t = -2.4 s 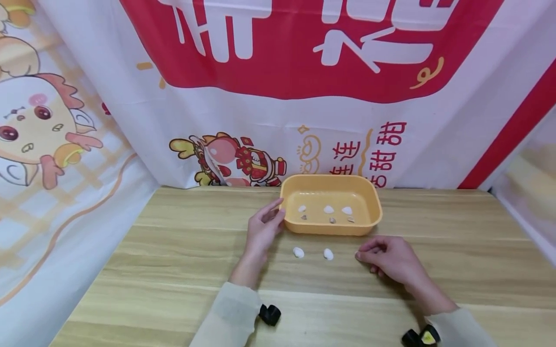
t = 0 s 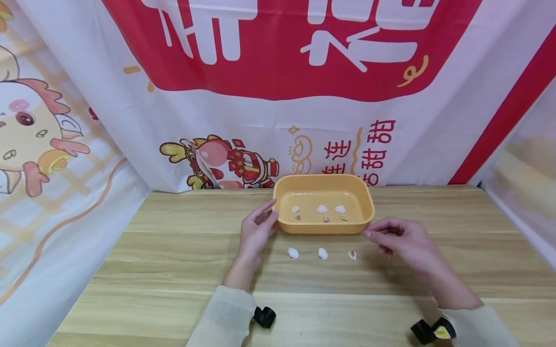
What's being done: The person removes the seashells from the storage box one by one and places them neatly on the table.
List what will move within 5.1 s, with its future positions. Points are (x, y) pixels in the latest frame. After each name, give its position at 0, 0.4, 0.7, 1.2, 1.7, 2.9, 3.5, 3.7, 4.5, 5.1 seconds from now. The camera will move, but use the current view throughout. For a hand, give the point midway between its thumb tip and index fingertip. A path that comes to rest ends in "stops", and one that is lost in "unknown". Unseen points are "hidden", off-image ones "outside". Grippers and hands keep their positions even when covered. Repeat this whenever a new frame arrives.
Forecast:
right hand: (360, 230) (344, 223) (326, 211) (303, 204) (295, 204) (289, 209) stops

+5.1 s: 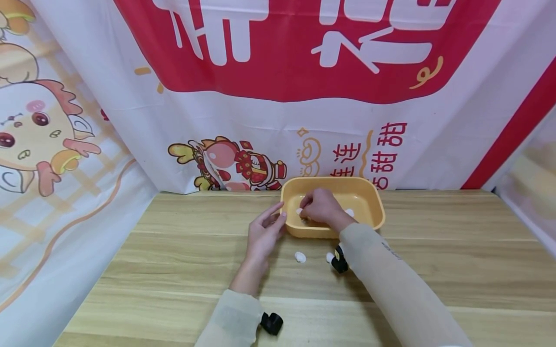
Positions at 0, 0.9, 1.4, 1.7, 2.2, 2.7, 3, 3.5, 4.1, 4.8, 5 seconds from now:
white oval seashell: (300, 211) (297, 212) (297, 212) (296, 212) (300, 189) (305, 184) (305, 185) (307, 195) (308, 221) (303, 245) (301, 255)
right hand: (295, 212) (294, 213) (293, 213) (293, 213) (297, 188) (302, 185) (303, 184) (306, 194) (306, 221) (302, 245) (300, 254)

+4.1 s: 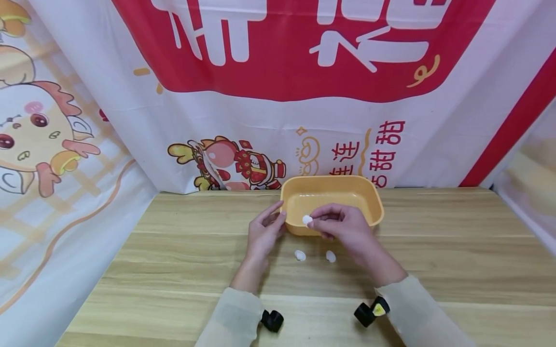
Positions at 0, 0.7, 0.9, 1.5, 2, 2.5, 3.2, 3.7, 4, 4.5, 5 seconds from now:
white oval seashell: (308, 220) (302, 244) (300, 254) (300, 275) (300, 278) stops
right hand: (305, 220) (301, 243) (300, 252) (297, 273) (297, 278) stops

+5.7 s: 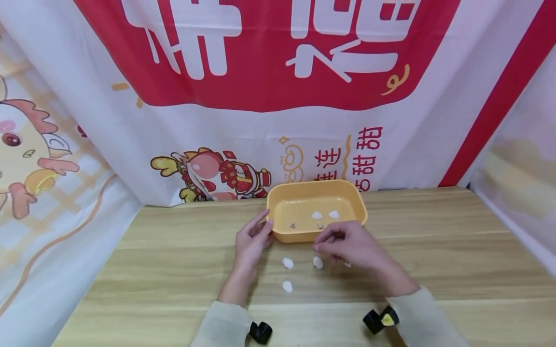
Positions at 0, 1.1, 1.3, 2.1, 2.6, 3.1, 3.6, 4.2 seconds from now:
right hand: (311, 246) (347, 219) (346, 219) (323, 212) (313, 212) (312, 216) stops

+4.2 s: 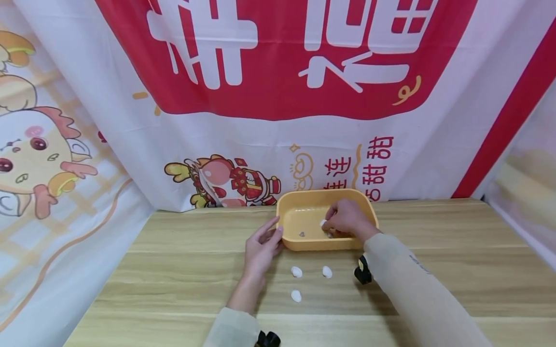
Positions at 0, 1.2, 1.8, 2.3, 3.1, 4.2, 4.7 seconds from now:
white fan-shaped seashell: (323, 224) (323, 226) (323, 221) (323, 219) (328, 230) (325, 247) (328, 253)
right hand: (320, 224) (320, 228) (319, 225) (320, 221) (324, 229) (323, 247) (324, 252)

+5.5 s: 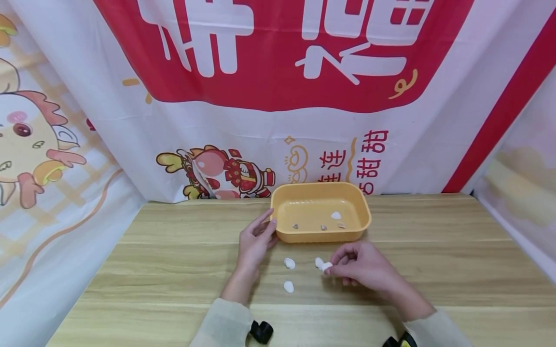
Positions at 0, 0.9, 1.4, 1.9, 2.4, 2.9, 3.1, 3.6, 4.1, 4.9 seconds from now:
white fan-shaped seashell: (327, 267) (323, 281) stops
right hand: (324, 268) (321, 282) (319, 285) (319, 284) (320, 284) (320, 284) (320, 283) (320, 283) (330, 260) (351, 238)

